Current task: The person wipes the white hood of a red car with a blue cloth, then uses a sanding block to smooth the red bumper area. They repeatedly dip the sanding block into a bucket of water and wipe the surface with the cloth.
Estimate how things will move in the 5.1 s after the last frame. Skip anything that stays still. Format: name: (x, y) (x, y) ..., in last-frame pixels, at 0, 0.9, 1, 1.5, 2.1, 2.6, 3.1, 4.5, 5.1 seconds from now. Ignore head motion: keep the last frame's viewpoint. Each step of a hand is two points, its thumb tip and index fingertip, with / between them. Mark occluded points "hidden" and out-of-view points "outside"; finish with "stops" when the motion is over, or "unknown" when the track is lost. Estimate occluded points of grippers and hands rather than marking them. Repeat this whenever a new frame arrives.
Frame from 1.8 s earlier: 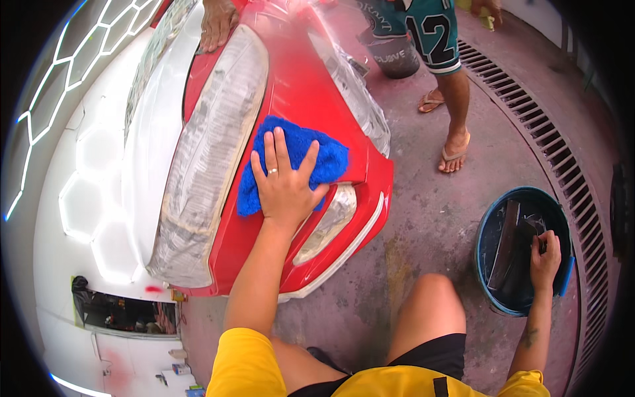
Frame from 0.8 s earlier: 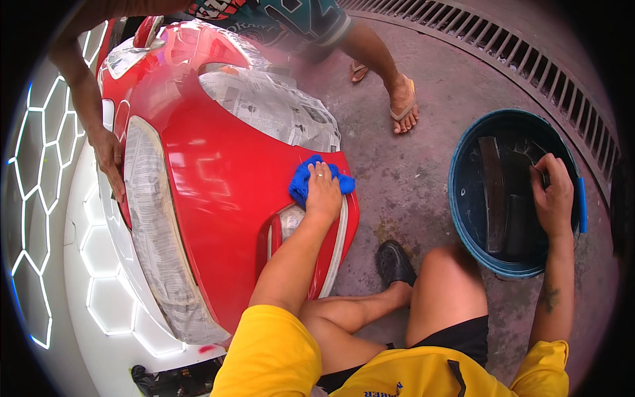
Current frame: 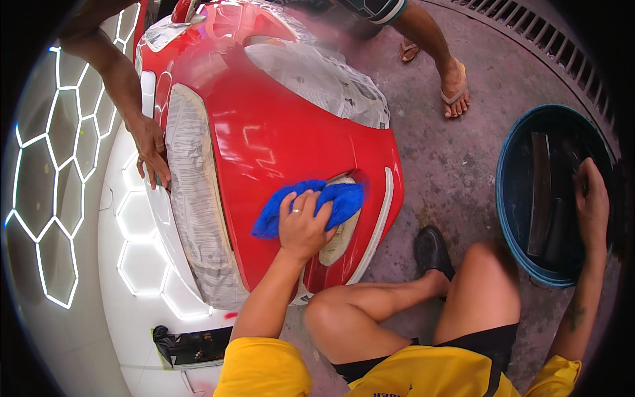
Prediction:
blue microfiber cloth: (308, 205) (271, 261) stops
dark grey sanding block: (581, 182) (492, 161) (473, 159) (354, 153) (262, 171) (280, 196) (257, 179) hidden (259, 131)
left hand: (330, 222)/(328, 202) (294, 270)/(285, 259) (294, 273)/(285, 262) (294, 269)/(287, 259) (294, 275)/(288, 264) (293, 271)/(286, 259) (296, 272)/(288, 263) (295, 275)/(286, 266) (294, 270)/(287, 258)
right hand: (581, 181)/(585, 164) (607, 232)/(597, 195) unknown

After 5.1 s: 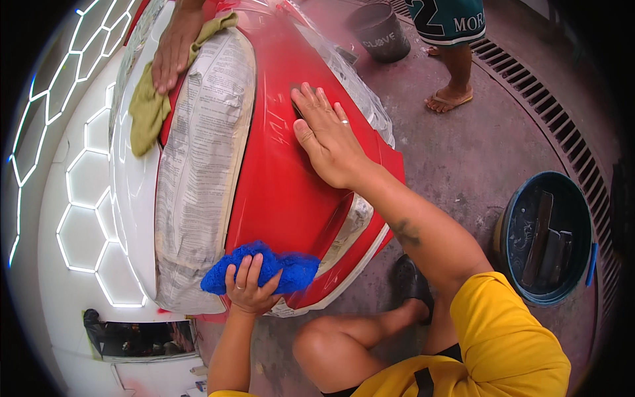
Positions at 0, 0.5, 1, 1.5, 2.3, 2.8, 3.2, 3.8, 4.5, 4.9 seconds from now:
blue microfiber cloth: (261, 270) (256, 269) (254, 264) (250, 299) (247, 303) (248, 304) (248, 305) (244, 308) (373, 352) (378, 352)
dark grey sanding block: (304, 110) (325, 196) (300, 164) (245, 233) (270, 255) (276, 275) (280, 273) (390, 245) (534, 188) (262, 254)
left hand: (284, 283)/(278, 269) (286, 282)/(275, 265) (282, 276)/(277, 265) (267, 307)/(264, 303) (266, 312)/(261, 309) (267, 312)/(260, 308) (267, 312)/(259, 307) (259, 317)/(254, 312) (378, 362)/(377, 344) (382, 361)/(382, 341)
right hand: (295, 145)/(298, 105) (308, 220)/(328, 184) (283, 194)/(296, 150) (247, 256)/(240, 223) (273, 279)/(259, 257) (279, 295)/(266, 275) (280, 298)/(268, 276) (533, 225)/(542, 202) (536, 174)/(539, 143) (262, 279)/(245, 257)

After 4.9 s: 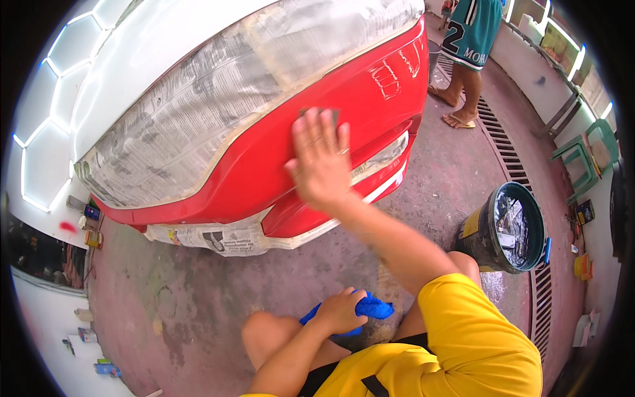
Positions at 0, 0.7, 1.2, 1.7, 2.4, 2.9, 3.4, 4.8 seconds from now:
blue microfiber cloth: (357, 309) (353, 313) (353, 311) (350, 313) (362, 304) (225, 253) (323, 130) (397, 132)
dark grey sanding block: (319, 124) (261, 185) (229, 203) (324, 111) (333, 153) (522, 178) (519, 241) (517, 244)
left hand: (363, 318)/(363, 296) (368, 322)/(372, 299) (372, 320)/(373, 300) (368, 322)/(371, 300) (366, 314)/(365, 294) (238, 268)/(203, 251) (362, 143)/(352, 105) (406, 153)/(407, 136)
right hand: (288, 159)/(297, 118) (270, 218)/(248, 195) (257, 220)/(225, 213) (325, 150)/(304, 115) (303, 182)/(311, 147) (531, 182)/(528, 174) (521, 251)/(522, 244) (521, 256)/(520, 249)

